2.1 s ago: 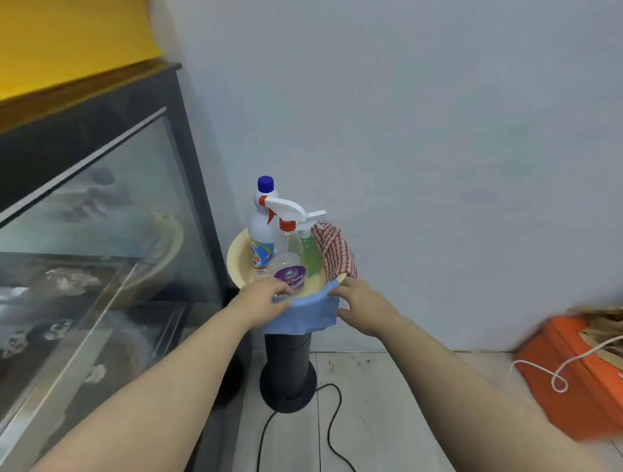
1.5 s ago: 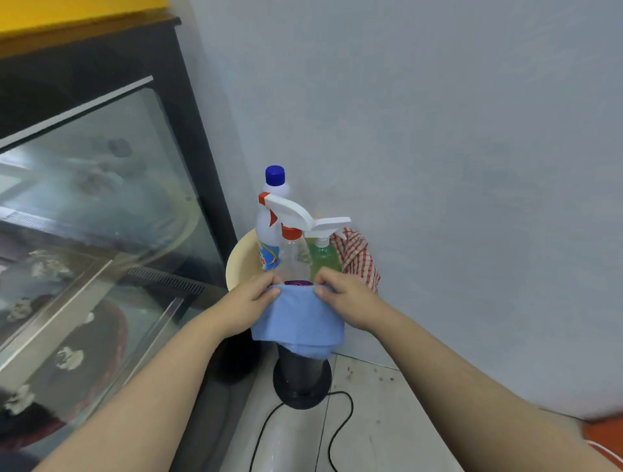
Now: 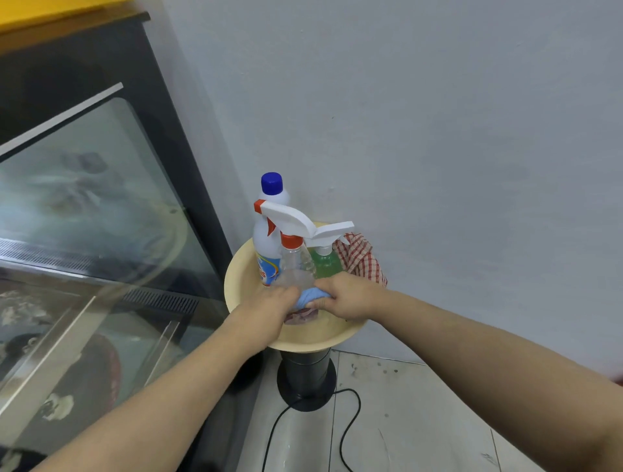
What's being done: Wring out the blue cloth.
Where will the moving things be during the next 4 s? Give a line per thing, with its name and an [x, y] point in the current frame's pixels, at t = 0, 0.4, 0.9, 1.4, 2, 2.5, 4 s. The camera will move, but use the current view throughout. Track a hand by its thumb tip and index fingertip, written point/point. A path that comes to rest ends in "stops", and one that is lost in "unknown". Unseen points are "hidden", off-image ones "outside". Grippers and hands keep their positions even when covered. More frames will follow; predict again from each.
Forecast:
blue cleaning cloth: [310, 297] [312, 297] [299, 306] [305, 305] [309, 301] [305, 302] [299, 307]
left hand: [286, 306]/[296, 301] [309, 303]/[298, 306] [298, 324]/[300, 312] [303, 313]/[297, 313] [302, 311]/[293, 306] [303, 333]/[319, 312] [299, 332]/[306, 316]
right hand: [307, 303]/[314, 305] [311, 307]/[321, 301] [331, 299]/[312, 290] [320, 302]/[320, 299] [323, 303]/[324, 302] [328, 295]/[319, 285] [349, 308]/[321, 294]

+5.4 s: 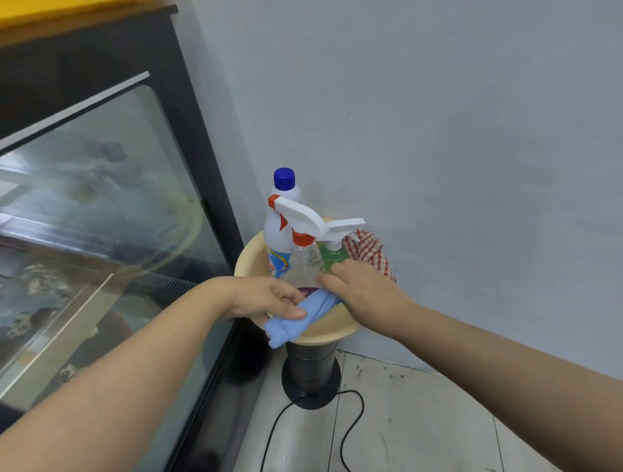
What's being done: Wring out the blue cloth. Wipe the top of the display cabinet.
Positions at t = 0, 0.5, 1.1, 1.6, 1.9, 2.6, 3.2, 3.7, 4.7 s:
blue cleaning cloth: [306, 313] [312, 294] [319, 290] [291, 279] [209, 363] hidden hidden hidden hidden
left hand: [313, 318]/[309, 319] [309, 308]/[302, 300] [281, 303]/[300, 286] [283, 288]/[272, 270] [206, 316]/[195, 276] unknown
right hand: [347, 298]/[331, 288] [325, 291]/[330, 278] [331, 308]/[328, 303] [309, 294]/[309, 287] [213, 370]/[225, 302] unknown

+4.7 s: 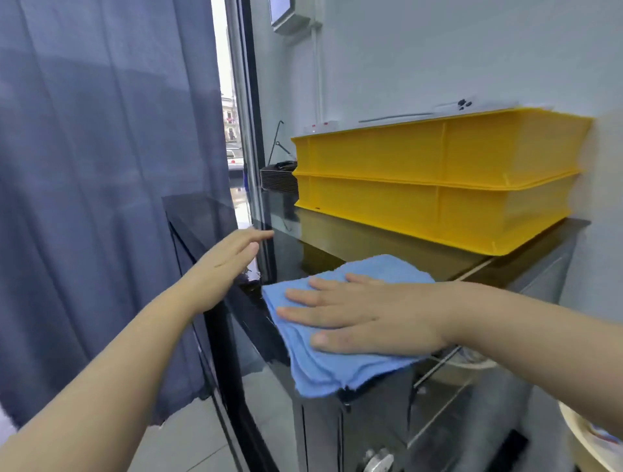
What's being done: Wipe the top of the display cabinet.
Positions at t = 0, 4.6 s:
blue cleaning cloth: [343, 326] [263, 220]
left hand: [259, 242]/[279, 228] [205, 198]/[221, 198]
right hand: [323, 334]/[289, 307] [242, 231]/[251, 223]

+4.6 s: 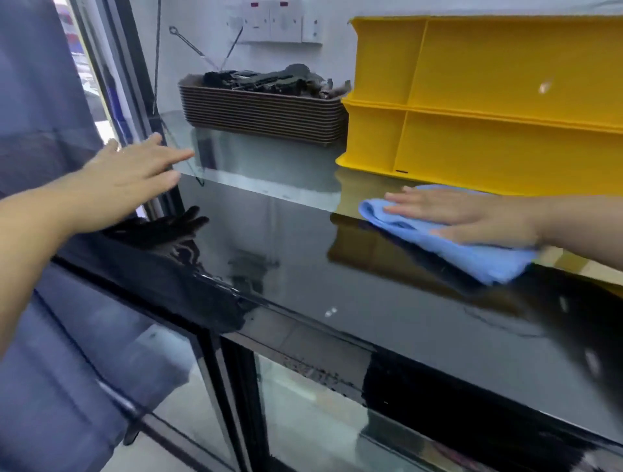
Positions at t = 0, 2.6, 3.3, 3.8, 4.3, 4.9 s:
blue cleaning cloth: [451, 234] [113, 170] [54, 154] [32, 168] outside outside
left hand: [181, 174]/[203, 166] outside/[16, 130] outside unknown
right hand: [403, 267]/[351, 228] [69, 172]/[65, 160] [24, 154]/[19, 140] unknown

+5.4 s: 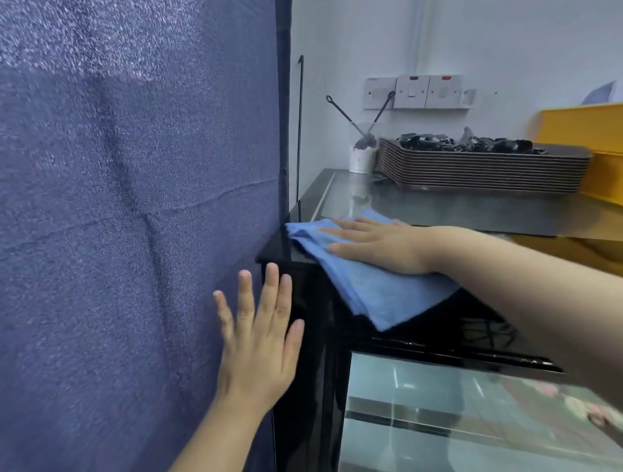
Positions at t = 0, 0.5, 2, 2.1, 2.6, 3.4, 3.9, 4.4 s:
blue cleaning cloth: [375, 268] [355, 250] [425, 206] [395, 207] [417, 205] [484, 226] [513, 223] [523, 226]
left hand: [298, 318]/[281, 271] [314, 316]/[303, 279] [307, 191]/[314, 180] [315, 193]/[322, 184] [351, 181]/[361, 167] [393, 172]/[400, 162] [450, 164]/[470, 152] [493, 164]/[507, 154]
right hand: [333, 246]/[320, 226] [320, 238]/[309, 217] [390, 201]/[378, 192] [371, 199]/[367, 189] [396, 205]/[381, 192] [472, 234]/[437, 215] [496, 230]/[463, 210] [507, 228]/[480, 209]

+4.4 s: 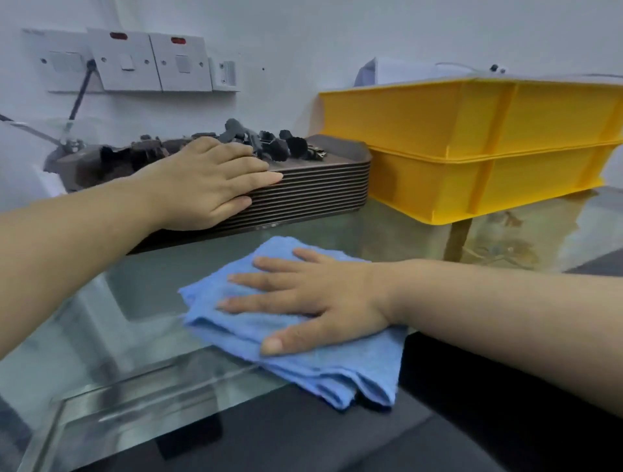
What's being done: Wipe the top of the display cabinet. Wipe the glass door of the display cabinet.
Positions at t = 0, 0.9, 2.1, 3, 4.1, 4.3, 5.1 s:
blue cleaning cloth: [297, 319] [380, 247] outside outside outside hidden hidden
left hand: [248, 195]/[269, 172] [323, 179]/[339, 157] unknown
right hand: [271, 338]/[230, 298] [356, 249]/[335, 225] outside outside/[394, 431] outside unknown

